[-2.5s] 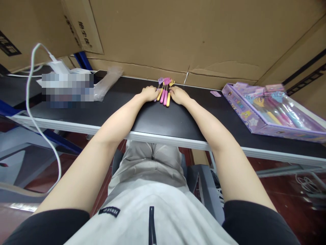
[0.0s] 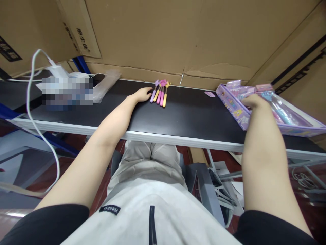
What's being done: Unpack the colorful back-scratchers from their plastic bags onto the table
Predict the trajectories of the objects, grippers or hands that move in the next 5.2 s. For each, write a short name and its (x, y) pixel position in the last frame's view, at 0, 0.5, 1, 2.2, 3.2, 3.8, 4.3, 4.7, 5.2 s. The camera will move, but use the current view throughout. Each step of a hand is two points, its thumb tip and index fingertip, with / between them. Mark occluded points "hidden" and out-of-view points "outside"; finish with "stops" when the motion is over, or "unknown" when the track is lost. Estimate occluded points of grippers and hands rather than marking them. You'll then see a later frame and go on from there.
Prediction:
pink back-scratcher: hidden (312, 52) hidden (177, 82) (173, 84) (160, 78) (149, 74) (156, 88) (158, 91)
clear plastic bag: hidden (308, 51) hidden (188, 81) (185, 83) (192, 78) (200, 79) (189, 78) (179, 99)
small purple label card: hidden hidden hidden (217, 77) (214, 81) (226, 82) (234, 84) (224, 79) (196, 78)
right hand: (239, 104)/(241, 104) (305, 64)/(293, 62) unknown

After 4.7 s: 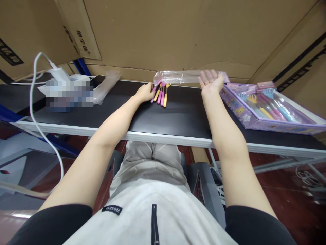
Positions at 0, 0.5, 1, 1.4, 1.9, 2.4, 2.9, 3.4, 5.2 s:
clear plastic bag: (190, 78) (179, 99) (170, 114) (174, 113) (176, 114) (163, 114) (156, 113) (161, 110) (144, 102)
small purple label card: (224, 78) (196, 77) (171, 79) (169, 78) (170, 79) (169, 83) (168, 81) (167, 81) (211, 92)
left hand: (155, 90)/(153, 90) (157, 91)/(157, 92) (169, 83)/(164, 92) (169, 83)/(164, 88) (168, 86)/(163, 90) (165, 86)/(164, 89) (167, 84)/(162, 87) (161, 83)/(159, 85) (144, 80)/(145, 80)
right hand: (219, 69)/(210, 68) (197, 76)/(192, 77) (170, 82)/(170, 86) (173, 78)/(177, 84) (171, 84)/(171, 77) (169, 77)/(171, 84) (171, 76)/(172, 80) (170, 78)/(171, 80) (217, 90)/(212, 88)

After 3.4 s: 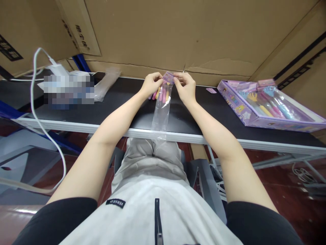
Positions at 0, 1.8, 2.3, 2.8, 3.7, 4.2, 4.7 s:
clear plastic bag: (162, 108) (145, 100) (147, 101) (147, 101) (147, 99) (154, 102) (171, 72)
small purple label card: (169, 78) (212, 89) hidden hidden (209, 88) stops
left hand: (162, 81)/(161, 82) (146, 77)/(146, 77) (147, 77)/(148, 78) (147, 77)/(148, 78) (148, 76)/(148, 78) (158, 75)/(158, 77) (167, 85)/(171, 73)
right hand: (172, 75)/(172, 78) (218, 87)/(213, 86) unknown

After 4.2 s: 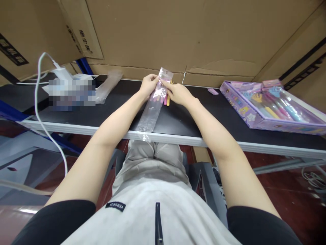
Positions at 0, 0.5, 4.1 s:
clear plastic bag: (154, 104) (172, 74) (117, 91)
left hand: (159, 77)/(158, 79) (167, 87)/(171, 75) (166, 93)/(168, 86)
right hand: (167, 90)/(161, 80) (181, 78)/(184, 67) (232, 40)/(231, 43)

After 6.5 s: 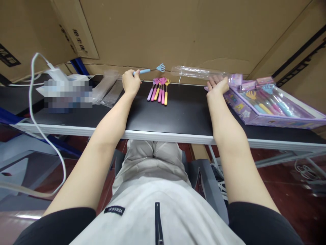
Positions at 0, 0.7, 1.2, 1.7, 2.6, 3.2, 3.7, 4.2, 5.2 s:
blue back-scratcher: (170, 79) (158, 86) (155, 89) (152, 99) (152, 99) hidden hidden hidden hidden
clear plastic bag: (205, 74) (194, 76) (170, 98) (162, 108) (162, 112) (154, 112) (153, 111) (149, 113) (151, 108)
small purple label card: (236, 80) (223, 74) (186, 74) (167, 74) (169, 77) (168, 78) (169, 81) (169, 84) (188, 67)
right hand: (226, 70)/(213, 73) (213, 65)/(205, 74) (179, 72)/(182, 81) (167, 76)/(175, 84) (166, 80)/(167, 76) (169, 77)/(169, 74) (173, 73)/(174, 77) (173, 73)/(173, 83) (193, 72)/(194, 71)

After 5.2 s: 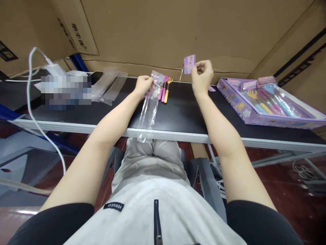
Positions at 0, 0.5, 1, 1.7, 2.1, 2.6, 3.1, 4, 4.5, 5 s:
clear plastic bag: (151, 105) (151, 104) (153, 105) (152, 105) (152, 104) (148, 103) (151, 100) (116, 82) (116, 80) (116, 78)
small purple label card: (190, 64) (210, 85) (210, 86) stops
left hand: (153, 82)/(152, 83) (152, 80)/(149, 77) (152, 80)/(150, 78) (152, 79)/(152, 78) (151, 79)/(151, 78) (149, 77)/(149, 79) (163, 75)/(158, 78) (124, 78)/(115, 71) (138, 87)/(123, 84) (133, 89)/(116, 79)
right hand: (194, 69)/(195, 68) (217, 87)/(212, 84) unknown

